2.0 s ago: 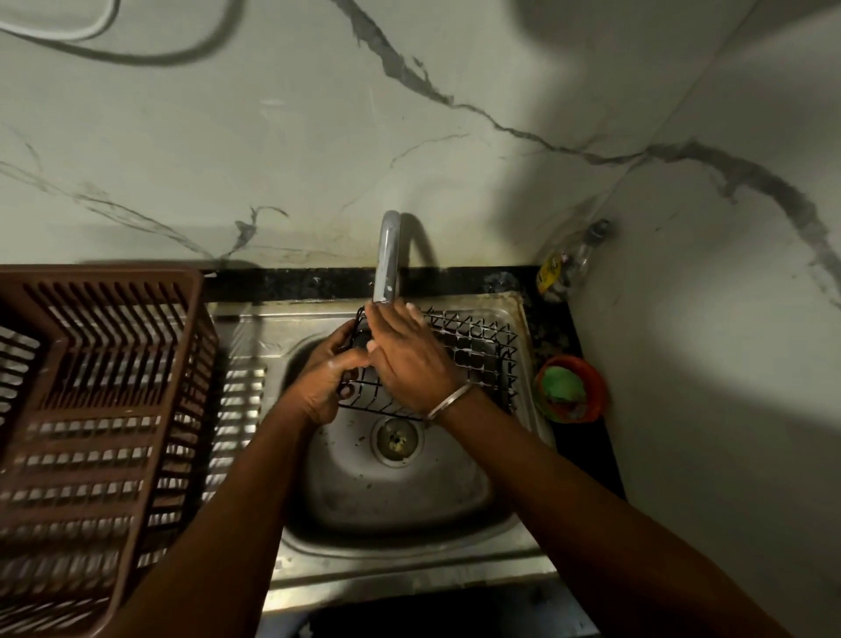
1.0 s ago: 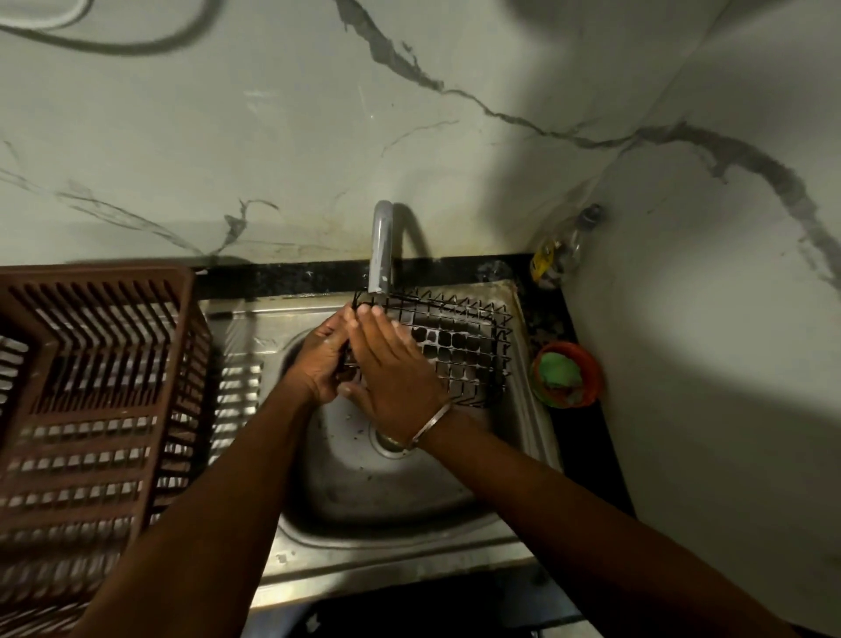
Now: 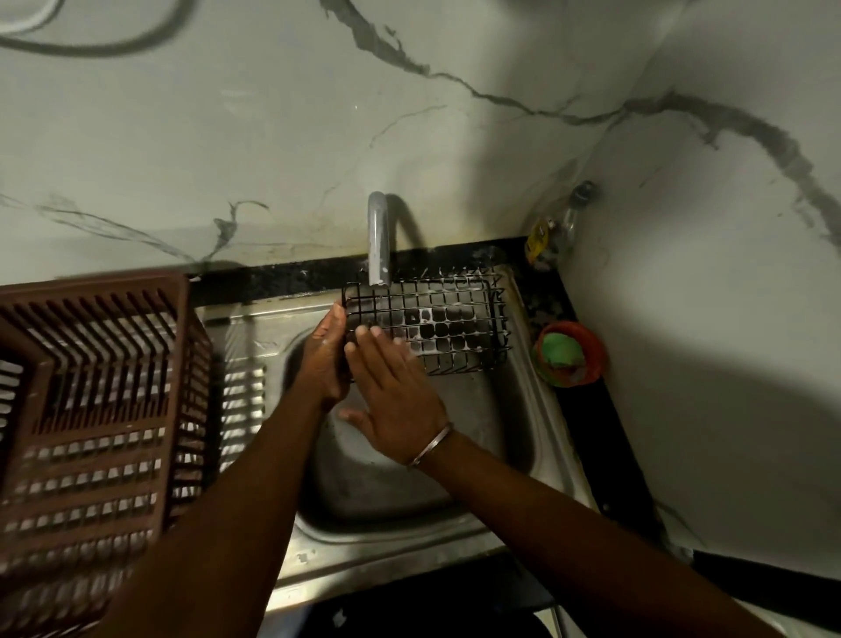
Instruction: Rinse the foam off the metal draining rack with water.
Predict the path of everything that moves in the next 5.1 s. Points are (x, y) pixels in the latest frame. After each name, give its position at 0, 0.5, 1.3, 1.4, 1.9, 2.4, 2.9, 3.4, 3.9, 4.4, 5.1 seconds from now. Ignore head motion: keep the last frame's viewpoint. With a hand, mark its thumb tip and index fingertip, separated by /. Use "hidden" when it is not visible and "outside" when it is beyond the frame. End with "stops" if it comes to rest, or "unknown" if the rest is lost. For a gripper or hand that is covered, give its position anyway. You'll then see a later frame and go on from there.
black metal wire draining rack: (424, 324) (412, 322) (402, 324) (403, 324) (397, 330) (411, 331) (401, 336) (393, 328) (383, 331) (383, 327) (375, 328)
left hand: (345, 308)/(366, 314) (320, 311)/(348, 318) (319, 329)/(339, 324) (320, 326)/(336, 324) (318, 328)/(337, 331) (360, 331)/(367, 329) (358, 355)/(352, 337) (347, 353)/(343, 335) (335, 355)/(329, 338) (338, 352)/(326, 334) (331, 362)/(323, 345)
right hand: (347, 398)/(366, 336) (343, 393)/(365, 334) (340, 341)/(358, 292) (335, 345)/(347, 295) (348, 316)/(373, 276) (348, 325)/(375, 289) (364, 336)/(372, 292) (352, 343)/(376, 285) (350, 349)/(356, 296) (354, 338)/(365, 286) (357, 391)/(366, 335)

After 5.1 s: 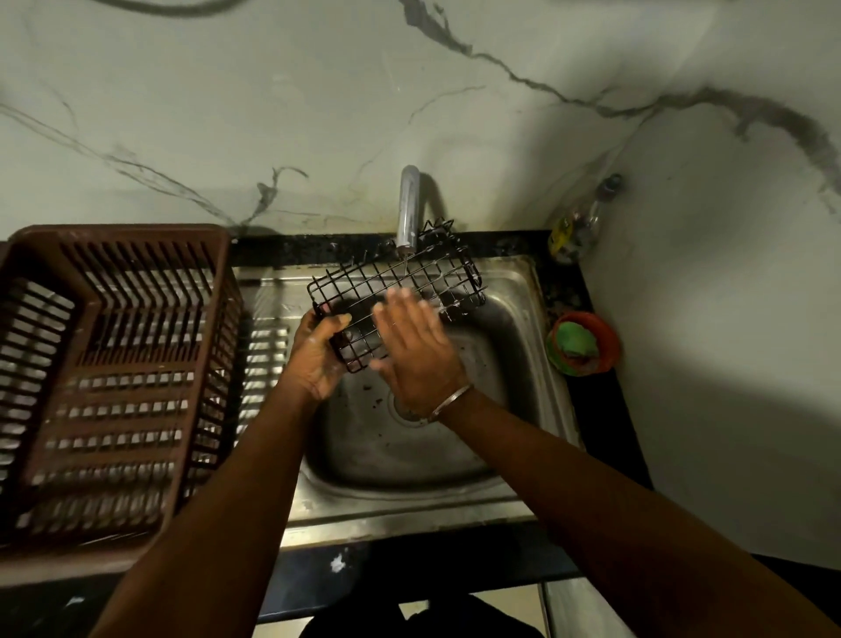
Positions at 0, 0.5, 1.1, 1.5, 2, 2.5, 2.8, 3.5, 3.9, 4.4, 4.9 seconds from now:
black metal wire draining rack: (397, 297) (396, 293) (392, 303) (392, 298) (407, 302) (433, 321) (436, 330) (416, 329) (423, 322) (428, 328) (431, 331)
left hand: (352, 324)/(346, 308) (358, 334)/(353, 316) (379, 360)/(375, 357) (390, 367)/(396, 366) (415, 368)/(411, 370) (396, 356)/(379, 360) (428, 349)/(384, 315) (408, 352)/(369, 320) (418, 342)/(389, 308) (424, 347)/(407, 312) (435, 353)/(397, 311)
right hand: (375, 351)/(388, 299) (376, 358)/(395, 301) (395, 351)/(413, 300) (388, 340)/(410, 286) (382, 313)/(437, 263) (407, 315)/(457, 290) (417, 324)/(452, 296) (398, 341)/(405, 292) (395, 331)/(399, 278) (396, 311)/(404, 261) (389, 294)/(400, 244)

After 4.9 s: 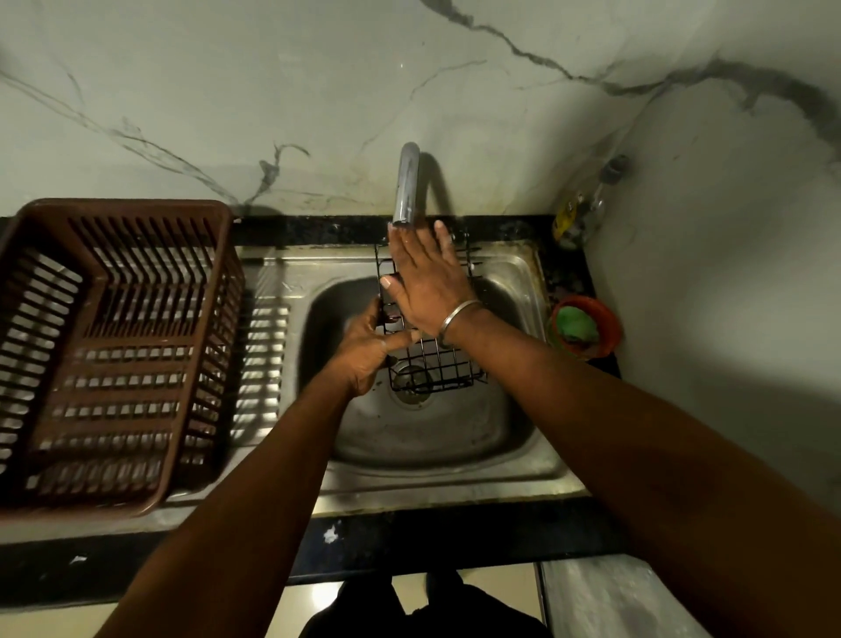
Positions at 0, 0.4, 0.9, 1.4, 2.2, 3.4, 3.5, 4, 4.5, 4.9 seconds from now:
black metal wire draining rack: (428, 310) (424, 310) (414, 301) (401, 310) (392, 311) (409, 299) (412, 298) (427, 295) (423, 288) (426, 278)
left hand: (430, 331)/(395, 291) (414, 329)/(399, 288) (412, 322)/(393, 289) (402, 332)/(374, 304) (391, 342)/(371, 318) (413, 324)/(384, 287) (416, 324)/(394, 287) (424, 318)/(406, 278) (412, 317)/(403, 279) (414, 310)/(405, 275)
right hand: (387, 271)/(399, 222) (386, 298)/(373, 254) (384, 275)/(397, 223) (377, 289)/(382, 237) (349, 287)/(342, 234) (401, 317)/(401, 269) (409, 306)/(412, 257) (406, 291)/(410, 240) (417, 318)/(418, 271) (431, 272)/(456, 229)

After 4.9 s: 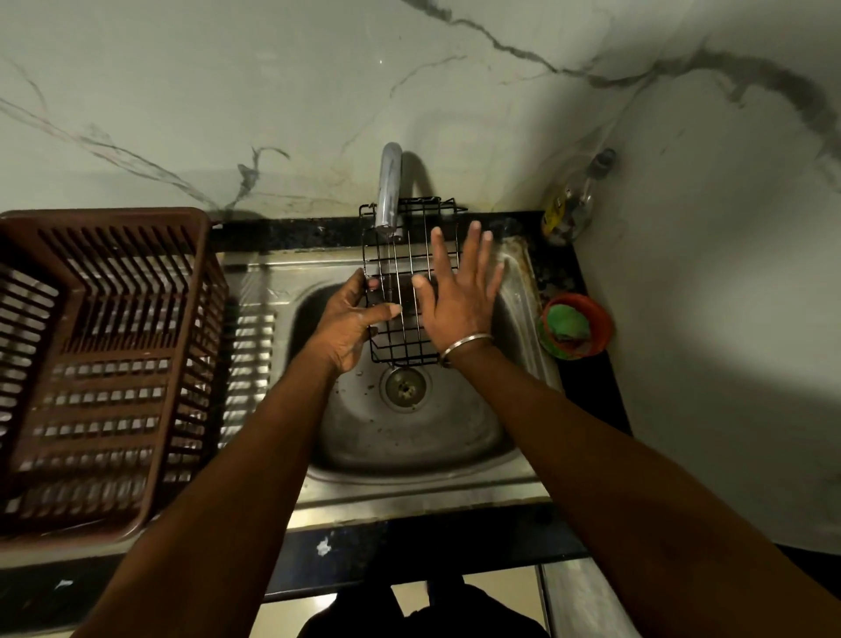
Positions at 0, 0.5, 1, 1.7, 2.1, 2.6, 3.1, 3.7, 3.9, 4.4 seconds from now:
black metal wire draining rack: (413, 281) (425, 295) (427, 293) (419, 295) (421, 302) (406, 309) (399, 293) (391, 300) (394, 306) (397, 311)
left hand: (402, 315)/(391, 279) (401, 263)/(383, 244) (396, 230)/(392, 255) (378, 216)/(402, 245) (377, 227)/(401, 255) (382, 245)/(385, 258) (368, 235)/(364, 252) (366, 239)/(353, 263) (367, 253)/(370, 266) (365, 251)/(375, 265)
right hand: (417, 276)/(442, 231) (435, 268)/(475, 259) (435, 263)/(475, 259) (430, 271)/(468, 261) (457, 255)/(469, 271) (390, 283)/(396, 253) (374, 277)/(382, 239) (390, 274)/(393, 274) (386, 272)/(386, 249) (386, 263)/(390, 242)

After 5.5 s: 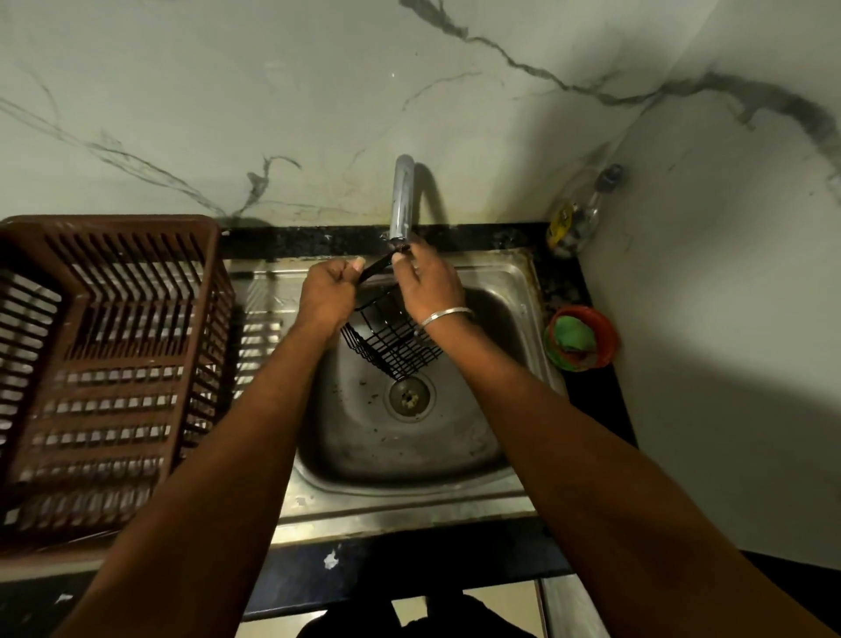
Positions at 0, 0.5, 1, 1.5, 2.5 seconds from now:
left hand: (356, 259)/(360, 283) (368, 257)/(370, 287) (382, 254)/(389, 283) (389, 255)/(395, 276) (373, 250)/(387, 260)
right hand: (398, 252)/(398, 238) (401, 247)/(396, 257) (384, 249)/(382, 273) (396, 254)/(402, 266) (395, 274)/(402, 254)

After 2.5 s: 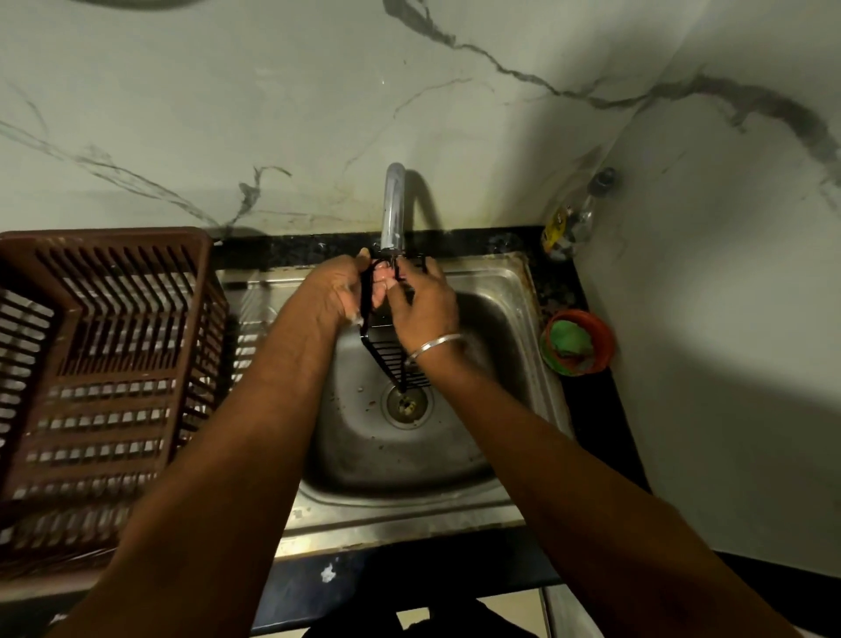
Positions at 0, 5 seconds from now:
black metal wire draining rack: (401, 325) (420, 348)
right hand: (389, 283)/(396, 262) (401, 320)/(399, 258)

